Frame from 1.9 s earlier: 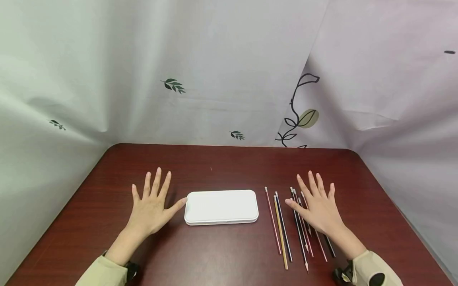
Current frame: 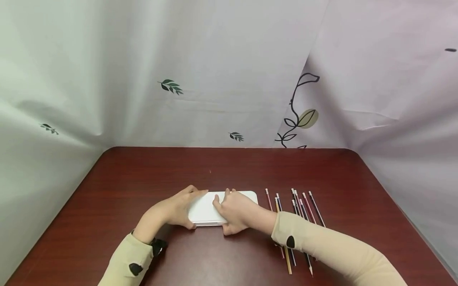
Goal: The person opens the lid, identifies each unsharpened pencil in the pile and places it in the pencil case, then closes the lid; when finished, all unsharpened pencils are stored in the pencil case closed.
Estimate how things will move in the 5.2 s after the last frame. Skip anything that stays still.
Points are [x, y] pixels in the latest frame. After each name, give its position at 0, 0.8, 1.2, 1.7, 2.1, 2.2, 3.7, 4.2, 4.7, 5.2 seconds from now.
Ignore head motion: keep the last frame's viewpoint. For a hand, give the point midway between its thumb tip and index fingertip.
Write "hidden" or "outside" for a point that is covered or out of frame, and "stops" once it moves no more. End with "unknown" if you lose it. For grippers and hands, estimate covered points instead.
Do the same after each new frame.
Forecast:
white pencil case: [218, 208] [219, 208] [221, 207] [222, 206] [222, 200] [222, 199] [223, 194] stops
pink unsharpened pencil: [272, 214] [272, 214] [272, 214] [272, 214] [272, 214] [272, 214] [272, 214] [272, 214] [271, 223] [270, 222]
left hand: [196, 212] [196, 212] [193, 208] [191, 203] [188, 199] [188, 199] [189, 210] stops
right hand: [217, 215] [216, 219] [234, 211] [239, 196] [239, 179] [239, 177] [262, 191] [271, 215] [267, 220] [267, 219]

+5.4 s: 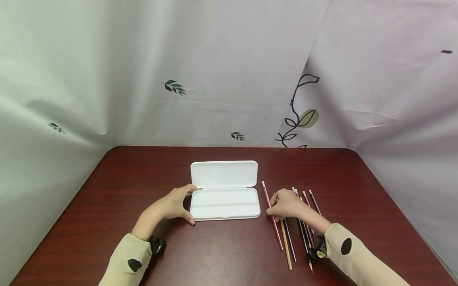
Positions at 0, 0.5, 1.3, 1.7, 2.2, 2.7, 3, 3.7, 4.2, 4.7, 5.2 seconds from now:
pink unsharpened pencil: [272, 214] [272, 197] [248, 176] [235, 184] [227, 198] [226, 202] stops
yellow unsharpened pencil: [284, 233] [284, 233] [284, 233] [284, 233] [284, 233] [284, 233] [284, 233] [284, 233] [280, 231] [279, 232] [273, 198]
right hand: [268, 213] [270, 193] [245, 179] [236, 191] [232, 202] [239, 203] [250, 201] [277, 218] [276, 226] [274, 227] [269, 194]

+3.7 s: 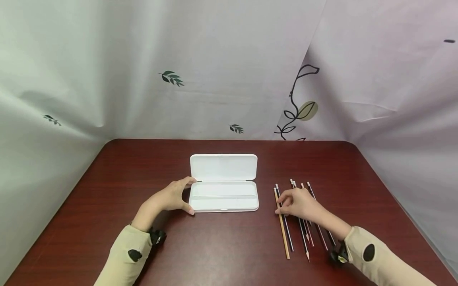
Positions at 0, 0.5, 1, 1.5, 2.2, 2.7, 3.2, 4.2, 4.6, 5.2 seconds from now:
yellow unsharpened pencil: [281, 222] [278, 223] [277, 224] [272, 190] [257, 167] [237, 172] [225, 188] [224, 194] stops
right hand: [275, 211] [274, 218] [272, 219] [268, 187] [253, 166] [239, 183] [230, 194] [246, 192] [267, 199] [282, 218]

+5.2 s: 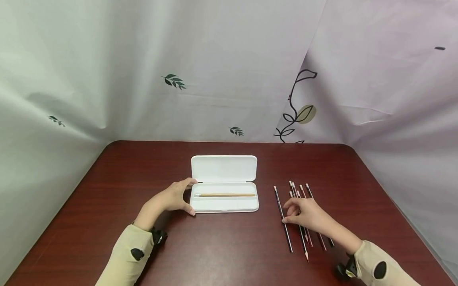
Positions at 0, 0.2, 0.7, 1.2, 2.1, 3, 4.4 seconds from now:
dark blue unsharpened pencil: [283, 218] [283, 219] [282, 217] [282, 203] [253, 163] [227, 185] [225, 193]
right hand: [281, 218] [281, 223] [282, 224] [281, 208] [250, 172] [234, 190] [269, 195]

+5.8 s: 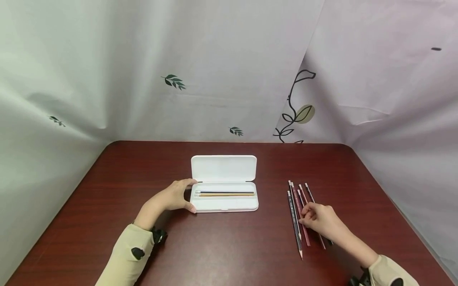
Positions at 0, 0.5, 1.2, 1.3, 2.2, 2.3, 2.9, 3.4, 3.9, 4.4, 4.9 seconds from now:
pink unsharpened pencil: [301, 214] [299, 214] [294, 187] [288, 180] [246, 167] [243, 169] [224, 188] stops
right hand: [301, 221] [299, 225] [294, 199] [288, 193] [243, 179] [242, 181] [233, 193] [233, 193] [251, 190] [286, 198] [314, 225]

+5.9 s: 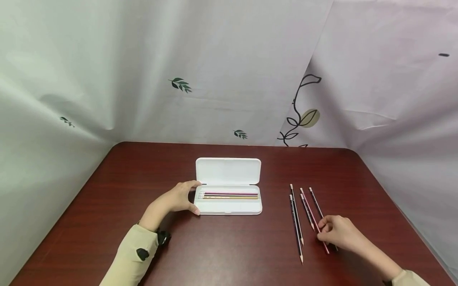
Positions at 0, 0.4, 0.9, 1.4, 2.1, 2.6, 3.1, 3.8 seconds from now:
pink unsharpened pencil: [314, 220] [316, 202] [287, 172] [256, 162] [229, 186] [229, 190] stops
right hand: [319, 236] [319, 219] [285, 190] [252, 179] [241, 194] [242, 195] [243, 191] [273, 196]

